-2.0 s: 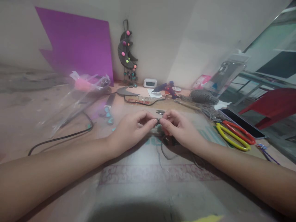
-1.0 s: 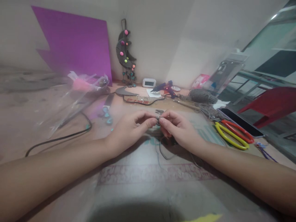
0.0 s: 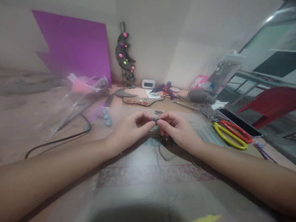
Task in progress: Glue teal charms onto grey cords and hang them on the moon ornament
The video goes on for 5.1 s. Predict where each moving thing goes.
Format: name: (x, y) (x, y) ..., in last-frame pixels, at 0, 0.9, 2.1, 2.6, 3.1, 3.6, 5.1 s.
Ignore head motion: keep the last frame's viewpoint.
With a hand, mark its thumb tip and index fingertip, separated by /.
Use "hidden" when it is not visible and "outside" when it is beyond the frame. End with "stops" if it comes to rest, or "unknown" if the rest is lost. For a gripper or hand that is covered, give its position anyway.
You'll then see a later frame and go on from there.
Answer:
teal flower charm: (155, 120) (158, 127) (154, 128) (154, 128) (157, 131) (156, 130) (155, 120)
left hand: (155, 122)/(154, 123) (153, 122)/(157, 117) (148, 125)/(147, 129) (148, 119)/(149, 115) (154, 131)/(154, 129) (151, 129)/(153, 125) (151, 121)/(149, 123)
right hand: (156, 121)/(156, 123) (166, 127)/(159, 125) (164, 126)/(160, 131) (167, 113)/(165, 118) (158, 124)/(156, 117) (156, 135)/(158, 129) (160, 121)/(164, 126)

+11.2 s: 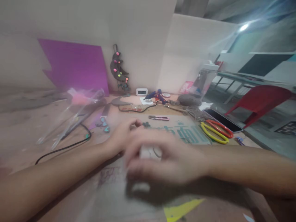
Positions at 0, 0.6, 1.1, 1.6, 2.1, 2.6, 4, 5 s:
teal flower charm: (147, 125) (149, 129) stops

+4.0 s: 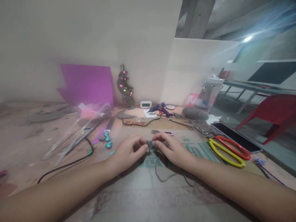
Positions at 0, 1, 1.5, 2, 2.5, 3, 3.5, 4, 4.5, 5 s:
teal flower charm: (151, 145) (152, 146) (151, 147) (151, 146) (152, 146) (150, 147) (151, 145) (148, 142) (150, 143) (147, 137)
grey cord: (163, 181) (166, 179) (165, 179) (164, 179) (165, 180) (165, 180) (165, 180) (169, 178) (167, 179) (165, 179)
pink thread snips: (162, 133) (162, 133) (162, 133) (162, 133) (162, 133) (162, 133) (162, 133) (162, 133) (160, 132) (158, 139)
left hand: (145, 146)/(144, 149) (148, 148)/(146, 151) (148, 149)/(147, 151) (148, 150)/(147, 151) (149, 147)/(149, 148) (147, 146)/(147, 149) (148, 147)/(147, 149) (145, 143)/(142, 147) (145, 145)/(144, 147) (143, 139)/(141, 145)
right hand: (156, 142)/(153, 143) (153, 142)/(151, 144) (153, 143)/(154, 149) (153, 143)/(153, 148) (153, 143)/(154, 149) (152, 146)/(153, 149) (154, 144)/(153, 148) (167, 128)/(164, 123) (166, 133)/(162, 131) (162, 138)/(157, 130)

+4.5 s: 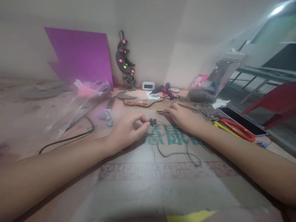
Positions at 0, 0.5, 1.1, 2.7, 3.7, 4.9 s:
teal flower charm: (153, 122) (149, 116) (150, 118) (152, 121) (149, 115) (147, 112)
pink thread snips: (164, 112) (163, 116) (162, 118) (161, 121) (166, 107) (163, 115)
left hand: (148, 123)/(146, 126) (146, 118)/(144, 123) (147, 119)/(145, 124) (148, 123)/(146, 127) (146, 116)/(144, 122) (144, 114)/(143, 119)
right hand: (169, 114)/(165, 112) (166, 118)/(161, 110) (163, 122)/(159, 113) (162, 124)/(159, 117) (167, 112)/(164, 104) (172, 116)/(173, 118)

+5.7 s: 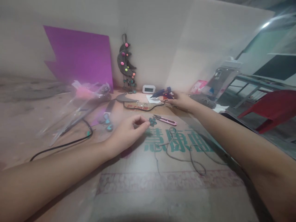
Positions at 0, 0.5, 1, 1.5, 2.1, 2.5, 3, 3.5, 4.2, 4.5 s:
blue hot glue gun: (164, 93) (169, 88) (190, 118) (180, 129) stops
right hand: (167, 101)/(169, 95) (170, 95)/(171, 88) (177, 121)/(175, 122) (173, 134)/(174, 132) (172, 135)/(177, 135) stops

